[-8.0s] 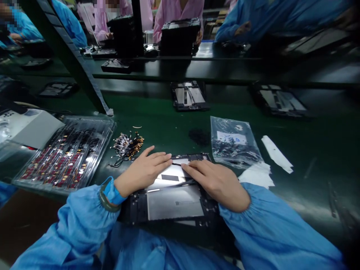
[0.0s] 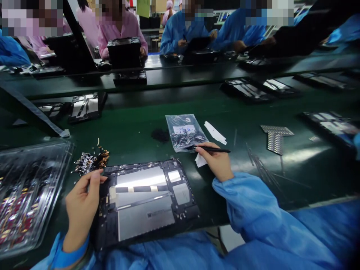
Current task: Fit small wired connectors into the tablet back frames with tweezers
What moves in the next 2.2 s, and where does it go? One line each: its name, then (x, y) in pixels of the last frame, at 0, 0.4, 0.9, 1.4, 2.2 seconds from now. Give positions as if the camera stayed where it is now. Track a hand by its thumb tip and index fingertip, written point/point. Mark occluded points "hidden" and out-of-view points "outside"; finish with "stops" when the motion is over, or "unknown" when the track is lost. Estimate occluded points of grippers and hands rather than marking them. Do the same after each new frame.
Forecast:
black tweezers: (213, 149) (216, 149) (215, 152) (210, 153) (151, 175)
left hand: (98, 173)/(102, 172) (101, 174)/(103, 172) (100, 174)/(102, 173) (112, 180)/(110, 170) (146, 199)/(145, 193)
right hand: (196, 148)/(196, 146) (199, 147)/(200, 145) (197, 150)/(200, 150) (191, 152)/(192, 154) (144, 173)/(148, 179)

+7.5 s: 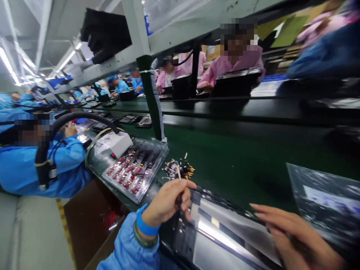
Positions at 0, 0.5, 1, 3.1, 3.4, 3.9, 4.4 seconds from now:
black tweezers: hidden (232, 245) (277, 243) (241, 236) (239, 235) hidden hidden
black tablet back frame with silver plate: (225, 236) (232, 243) stops
thin black connector strip with pale tip: (179, 176) (221, 213) (215, 196) hidden hidden hidden hidden
left hand: (188, 180)/(193, 186) (235, 234)/(237, 241) (227, 212)/(242, 225) (165, 184)/(175, 173) (225, 213)/(232, 214) (219, 213)/(237, 216) (220, 214)/(237, 216)
right hand: (264, 225)/(249, 218) (242, 226)/(225, 214) (247, 219)/(239, 215) (251, 224)/(239, 212) (250, 222)/(238, 210) (285, 245)/(260, 229) (278, 240)/(259, 225)

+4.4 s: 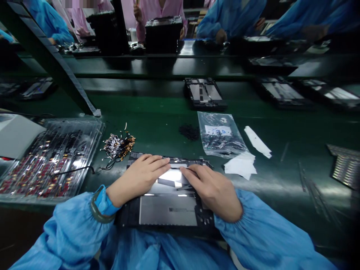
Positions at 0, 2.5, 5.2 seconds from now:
black tablet back frame with silver plate: (168, 195) (184, 190) (149, 81)
left hand: (158, 173)/(170, 168) (164, 181)/(157, 186) (44, 164)/(50, 160)
right hand: (191, 174)/(182, 168) (212, 195)/(203, 190) unknown

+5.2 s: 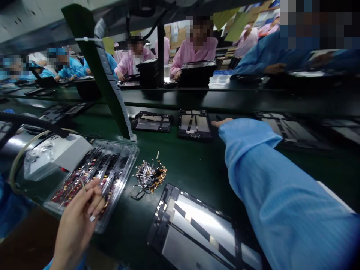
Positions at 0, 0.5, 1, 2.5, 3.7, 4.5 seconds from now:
black tweezers: hidden hidden hidden outside (292, 260) (257, 219)
black tablet back frame with silver plate: (287, 129) (287, 129) hidden (203, 245) (215, 261) (215, 261)
thin black connector strip with pale tip: (84, 186) (118, 190) (149, 194) hidden (212, 245) (193, 231)

